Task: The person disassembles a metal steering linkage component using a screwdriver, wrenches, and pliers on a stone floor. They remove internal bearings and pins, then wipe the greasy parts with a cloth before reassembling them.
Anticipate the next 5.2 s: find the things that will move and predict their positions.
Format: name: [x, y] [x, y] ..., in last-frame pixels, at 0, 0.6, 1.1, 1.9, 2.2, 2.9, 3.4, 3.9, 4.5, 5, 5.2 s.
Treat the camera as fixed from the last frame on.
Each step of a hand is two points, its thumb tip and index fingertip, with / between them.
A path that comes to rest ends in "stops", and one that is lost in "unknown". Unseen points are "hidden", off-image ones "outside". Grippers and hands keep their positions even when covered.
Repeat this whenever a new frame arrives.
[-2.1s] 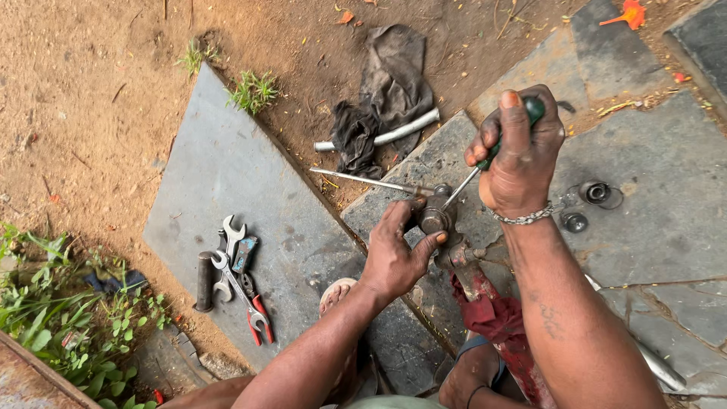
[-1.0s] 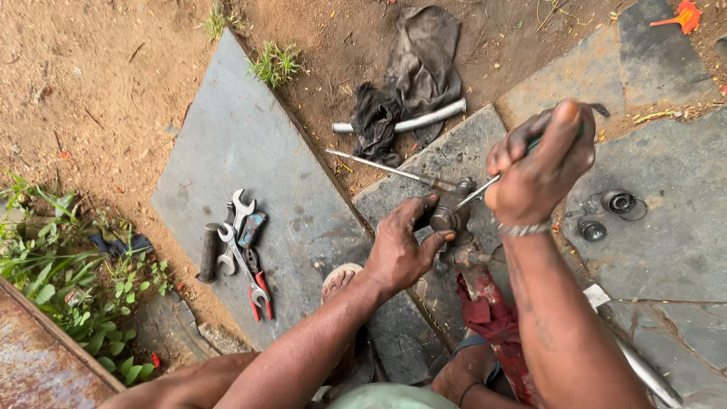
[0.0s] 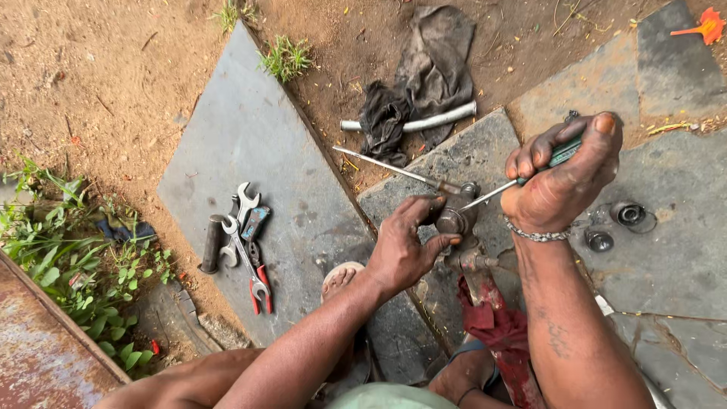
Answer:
green-handled screwdriver: [526, 176] [520, 168] [502, 163] [539, 160] [524, 153] [505, 166] [532, 184] [530, 233] [549, 244] [556, 268] [549, 266]
red steering linkage rod with ball joint: [495, 318] [497, 317] [497, 319] [493, 316] [494, 316] [489, 317] [495, 337] [505, 323] [521, 316] [532, 354] [568, 359]
dark red cloth: [494, 323] [494, 323] [494, 323] [494, 323] [494, 323] [494, 323] [494, 323] [494, 323] [473, 293] [490, 283] [494, 269]
small dark wire ring clip: hidden hidden hidden hidden hidden hidden hidden [395, 188] [302, 199] [454, 128] [617, 149]
left hand: [456, 241]/[441, 201] [458, 241]/[443, 198] [451, 237]/[446, 203] [454, 231]/[450, 201] [460, 234]/[457, 198] [459, 235]/[452, 204] [473, 225]/[462, 209] [413, 214]/[397, 212] [292, 201]/[291, 201] [457, 140]/[458, 135] [631, 146]/[641, 138]
right hand: [617, 127]/[570, 146] [593, 108]/[563, 131] [559, 99]/[537, 119] [634, 101]/[588, 122] [597, 93]/[560, 118] [548, 116]/[525, 137] [508, 176]/[516, 175] [493, 242]/[522, 231] [484, 256]/[536, 260] [500, 276]/[554, 275] [508, 274]/[561, 268]

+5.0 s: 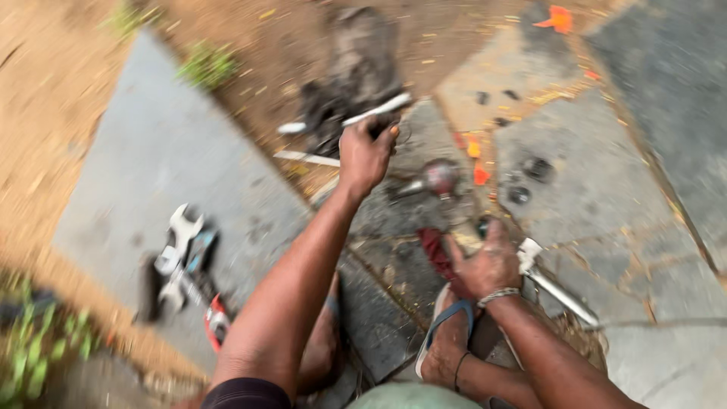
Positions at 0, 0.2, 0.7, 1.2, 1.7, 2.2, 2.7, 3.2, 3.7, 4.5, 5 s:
green-handled screwdriver: [485, 228] [479, 227] [498, 250] [460, 211] [420, 235] stops
red steering linkage rod with ball joint: [494, 295] [523, 283] [576, 322] [521, 315] [494, 290] [475, 250] [469, 240] [494, 312] [496, 313] [491, 300] [492, 297]
large open-ended wrench: [178, 259] [178, 259] [178, 259] [178, 259] [178, 259] [178, 259] [178, 259] [165, 264] [315, 99] [380, 124] [387, 120]
smaller open-ended wrench: [193, 291] [193, 291] [193, 291] [193, 291] [193, 291] [193, 291] [173, 294] [213, 278] [258, 259] stops
dark red cloth: [440, 257] [450, 240] [434, 272] stops
small dark wire ring clip: [381, 125] [508, 119] [519, 174] stops
left hand: [392, 128]/[390, 125] [515, 109]/[519, 103] [578, 121]/[583, 97] [371, 231]/[369, 226] [391, 254]/[384, 243] [59, 293]/[65, 289] [186, 310]/[173, 307] [171, 284]/[160, 284] [350, 149]/[343, 121] [408, 138]/[401, 132] [415, 140]/[410, 136]
right hand: [451, 239]/[490, 226] [459, 232]/[496, 215] [470, 221]/[508, 206] [466, 241]/[484, 227] [452, 259]/[475, 243] [446, 274]/[474, 246] [441, 254]/[471, 239] [452, 275]/[479, 257] [445, 268]/[469, 253] [443, 259]/[466, 245] [443, 260]/[466, 246]

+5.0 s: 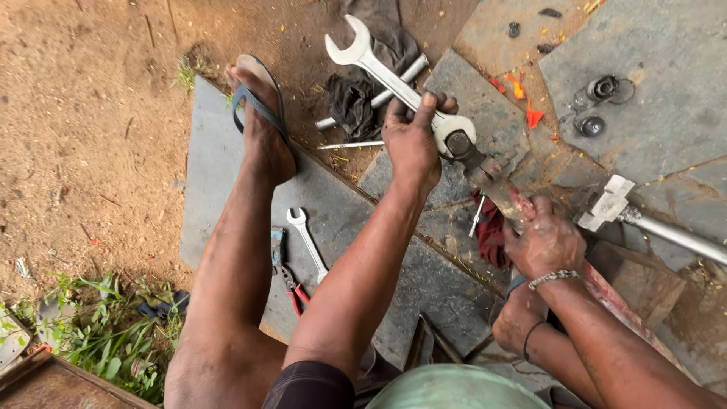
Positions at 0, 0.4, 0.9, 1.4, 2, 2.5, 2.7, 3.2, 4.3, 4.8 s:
large open-ended wrench: [400, 86] [404, 92] [392, 108] [385, 107] [383, 205] [352, 162] [362, 92] [423, 66] [361, 174] [361, 138]
left hand: [430, 99]/[426, 96] [437, 106]/[430, 101] [424, 96]/[390, 115] [418, 132]/[373, 111] [409, 185]/[402, 206] [393, 161]/[357, 183] [417, 125]/[365, 109] [434, 105]/[424, 63] [413, 163]/[384, 188] [432, 146]/[391, 143]
right hand: [507, 228]/[534, 206] [507, 231]/[534, 210] [507, 231]/[532, 211] [503, 233]/[528, 211] [499, 231]/[521, 208] [497, 230]/[520, 206] stops

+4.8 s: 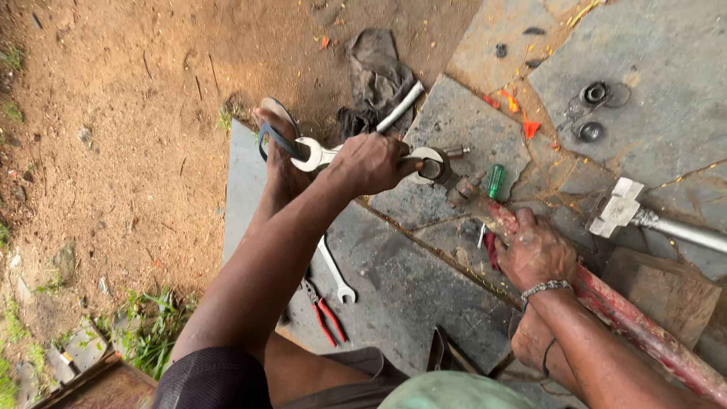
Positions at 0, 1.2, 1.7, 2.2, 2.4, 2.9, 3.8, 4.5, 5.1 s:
large open-ended wrench: [366, 160] [427, 97] [421, 226] [392, 103] [450, 91] [411, 223] [417, 94] [369, 145] [415, 102]
left hand: [423, 164]/[387, 163] [442, 150]/[432, 137] [433, 178]/[434, 197] [431, 155]/[408, 140] [451, 143]/[443, 139] [430, 170]/[439, 192] [437, 149]/[426, 138] [432, 160]/[407, 168] [441, 145]/[430, 142]

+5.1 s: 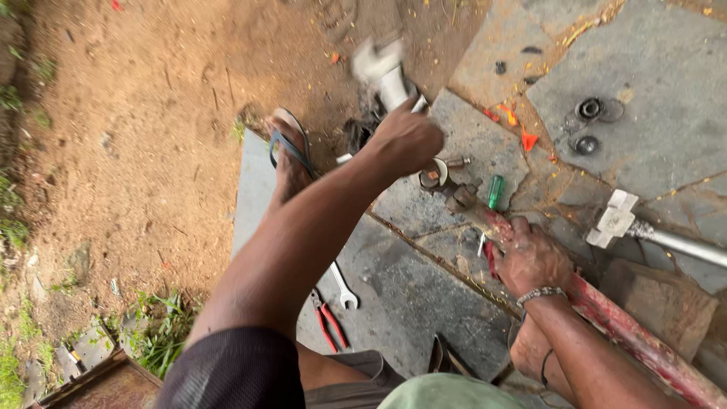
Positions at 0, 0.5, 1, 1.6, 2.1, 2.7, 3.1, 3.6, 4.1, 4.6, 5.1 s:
red steering linkage rod with ball joint: [575, 287] [578, 287] [577, 286] [577, 286] [580, 285] [578, 284] [580, 283] [583, 286] [589, 285] stops
large open-ended wrench: [404, 116] [376, 215] [429, 100] [375, 174] [370, 185] [463, 97] [408, 218] [381, 142] [386, 131] [407, 221] [448, 94]
left hand: [429, 156]/[418, 153] [425, 172]/[415, 186] [439, 155]/[427, 153] [425, 168]/[405, 179] [420, 172]/[410, 184] [459, 149]/[453, 148] [428, 179]/[426, 192] [436, 159]/[421, 158] [428, 164]/[414, 155] [437, 176]/[428, 195] [440, 161]/[443, 153]
right hand: [493, 245]/[514, 227] [495, 245]/[517, 225] [494, 246]/[517, 226] [498, 243]/[520, 228] [497, 243]/[520, 224] [494, 242]/[517, 222] [496, 242]/[519, 223] [497, 239]/[521, 219] [499, 240]/[524, 223] [506, 238]/[528, 215] [504, 238]/[530, 216]

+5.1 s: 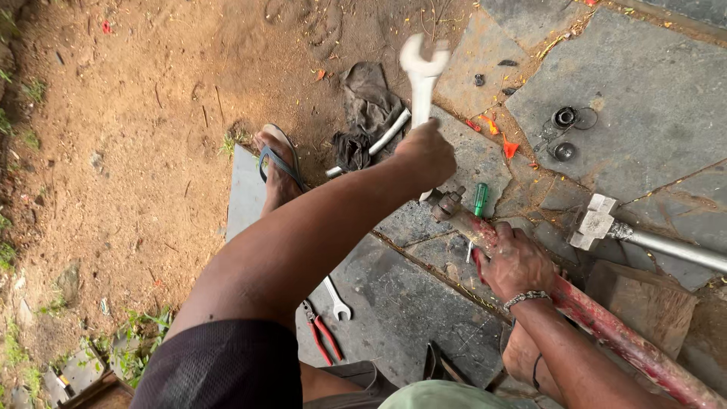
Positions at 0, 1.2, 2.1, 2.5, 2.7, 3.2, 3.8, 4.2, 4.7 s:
red steering linkage rod with ball joint: [560, 293] [564, 286] [557, 266] [552, 272] [533, 271] [522, 265] [538, 265] [551, 263] [533, 264]
large open-ended wrench: [421, 118] [420, 270] [431, 244] stops
left hand: [416, 179]/[418, 172] [410, 234]/[390, 230] [478, 238]/[481, 246] [511, 210]/[501, 208] [520, 208]/[504, 213] [522, 214]/[506, 207] [534, 207]/[529, 199] [547, 208]/[537, 200] [541, 203]/[529, 190]
right hand: [477, 251]/[501, 230] [500, 260]/[525, 234] [530, 252]/[536, 226] [482, 202]/[502, 183] [437, 174]/[456, 158] [433, 179]/[432, 159] [433, 189]/[441, 155] [440, 182]/[450, 158] [426, 191]/[414, 162]

